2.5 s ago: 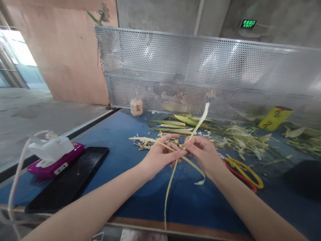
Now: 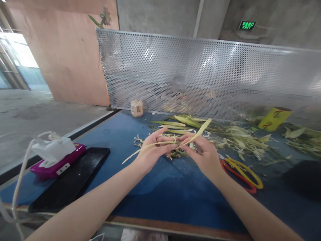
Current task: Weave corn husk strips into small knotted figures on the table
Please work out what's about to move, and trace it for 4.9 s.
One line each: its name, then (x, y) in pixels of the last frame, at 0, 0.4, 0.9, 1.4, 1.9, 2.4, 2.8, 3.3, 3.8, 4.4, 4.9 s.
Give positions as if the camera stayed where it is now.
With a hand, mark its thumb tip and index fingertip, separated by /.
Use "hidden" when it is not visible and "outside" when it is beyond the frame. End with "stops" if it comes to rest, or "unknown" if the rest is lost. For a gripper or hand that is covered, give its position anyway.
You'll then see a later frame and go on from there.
knotted pale corn husk strips: (178, 144) (178, 146) (178, 146) (173, 143) (177, 149) (180, 150) (172, 142) (176, 148) (178, 152) (179, 155) (181, 157)
left hand: (179, 145)/(169, 127) (179, 147)/(168, 126) (177, 146)/(170, 127) (169, 142)/(171, 137) (174, 155)/(181, 150) (182, 156)/(167, 128) (174, 145)/(148, 121) (178, 152)/(158, 124) (182, 157)/(168, 129) (183, 153)/(171, 132) (185, 159)/(179, 138)
right hand: (182, 146)/(181, 146) (179, 144)/(182, 145) (178, 146)/(181, 150) (180, 152)/(182, 160) (184, 149)/(180, 150) (180, 148)/(181, 151) (184, 149)/(180, 151) (180, 151)/(185, 150) (182, 150)/(183, 148) (184, 146)/(184, 150) (188, 143)/(180, 135)

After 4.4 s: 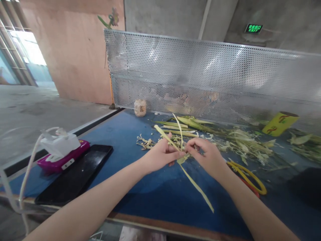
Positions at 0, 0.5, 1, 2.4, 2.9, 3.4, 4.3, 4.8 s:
knotted pale corn husk strips: (182, 155) (184, 158) (180, 159) (178, 155) (177, 153) (177, 153) (177, 151) (175, 146)
left hand: (186, 154)/(174, 133) (188, 160)/(182, 139) (185, 159)/(182, 142) (182, 154)/(171, 136) (181, 153)/(173, 135) (179, 153)/(174, 137) (181, 149)/(177, 140) (179, 146)/(173, 137)
right hand: (187, 147)/(187, 151) (192, 144)/(184, 136) (185, 155)/(189, 161) (181, 155)/(184, 159) (183, 158)/(178, 153) (181, 156)/(180, 158) (181, 153)/(181, 158) (180, 153)/(173, 137)

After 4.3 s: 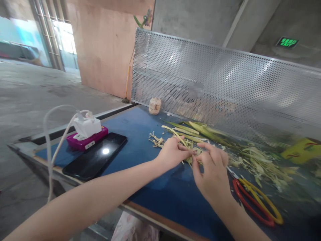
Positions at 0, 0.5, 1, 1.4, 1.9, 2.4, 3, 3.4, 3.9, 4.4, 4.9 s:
knotted pale corn husk strips: (192, 154) (190, 149) (190, 149) (193, 153) (193, 154) (192, 153) (189, 146) (191, 147) (194, 147) (193, 149) (193, 153)
left hand: (196, 153)/(191, 144) (194, 149)/(187, 139) (197, 150)/(191, 140) (200, 154)/(191, 140) (196, 153)/(192, 140) (197, 151)/(197, 148) (194, 146)/(190, 137) (195, 144)/(192, 139) (199, 147)/(193, 136) (196, 145)/(187, 131) (198, 152)/(189, 131)
right hand: (196, 157)/(196, 161) (195, 156)/(191, 140) (195, 157)/(189, 144) (197, 155)/(196, 145) (200, 156)/(195, 149) (198, 158)/(195, 152) (199, 158)/(190, 151) (197, 158)/(192, 152) (199, 155)/(201, 138) (195, 156)/(195, 158) (199, 151)/(196, 157)

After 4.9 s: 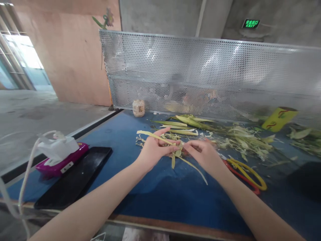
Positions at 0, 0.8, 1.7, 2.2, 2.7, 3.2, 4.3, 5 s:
knotted pale corn husk strips: (177, 149) (182, 150) (181, 149) (171, 137) (168, 137) (166, 136) (184, 144) (181, 144)
left hand: (180, 147)/(170, 128) (182, 151)/(171, 131) (183, 150)/(168, 127) (172, 136)/(163, 125) (167, 132)/(158, 124) (168, 134)/(154, 125) (180, 143)/(169, 120) (178, 139)/(166, 120)
right hand: (182, 145)/(181, 152) (187, 139)/(188, 146) (180, 151)/(176, 148) (196, 132)/(178, 152) (172, 156)/(173, 162) (173, 166)/(176, 173) (183, 146)/(183, 149) (183, 145)/(185, 153)

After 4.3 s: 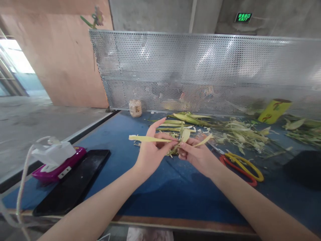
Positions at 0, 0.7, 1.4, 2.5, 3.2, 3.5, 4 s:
knotted pale corn husk strips: (181, 141) (178, 141) (180, 146) (176, 140) (179, 140) (174, 147) (172, 146)
left hand: (177, 141)/(165, 119) (174, 137)/(162, 119) (182, 150)/(166, 118) (175, 138)/(163, 120) (175, 138)/(162, 123) (179, 143)/(165, 124) (174, 139)/(160, 125)
right hand: (180, 143)/(180, 147) (180, 142)/(182, 150) (177, 145)/(179, 153) (190, 131)/(188, 146) (178, 144)/(175, 144) (173, 150)/(173, 153) (171, 153)/(178, 157)

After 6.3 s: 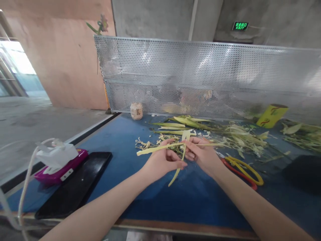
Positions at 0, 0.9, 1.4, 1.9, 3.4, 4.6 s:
knotted pale corn husk strips: (185, 144) (178, 146) (172, 141) (184, 146) (183, 147) (184, 143)
left hand: (188, 163)/(184, 149) (184, 148)/(174, 129) (178, 144)/(163, 124) (184, 151)/(170, 126) (180, 147)/(154, 120) (186, 156)/(172, 135)
right hand: (186, 139)/(186, 146) (185, 142)/(192, 159) (184, 145)/(188, 168) (183, 145)/(180, 147) (180, 148)/(177, 148) (183, 143)/(184, 144)

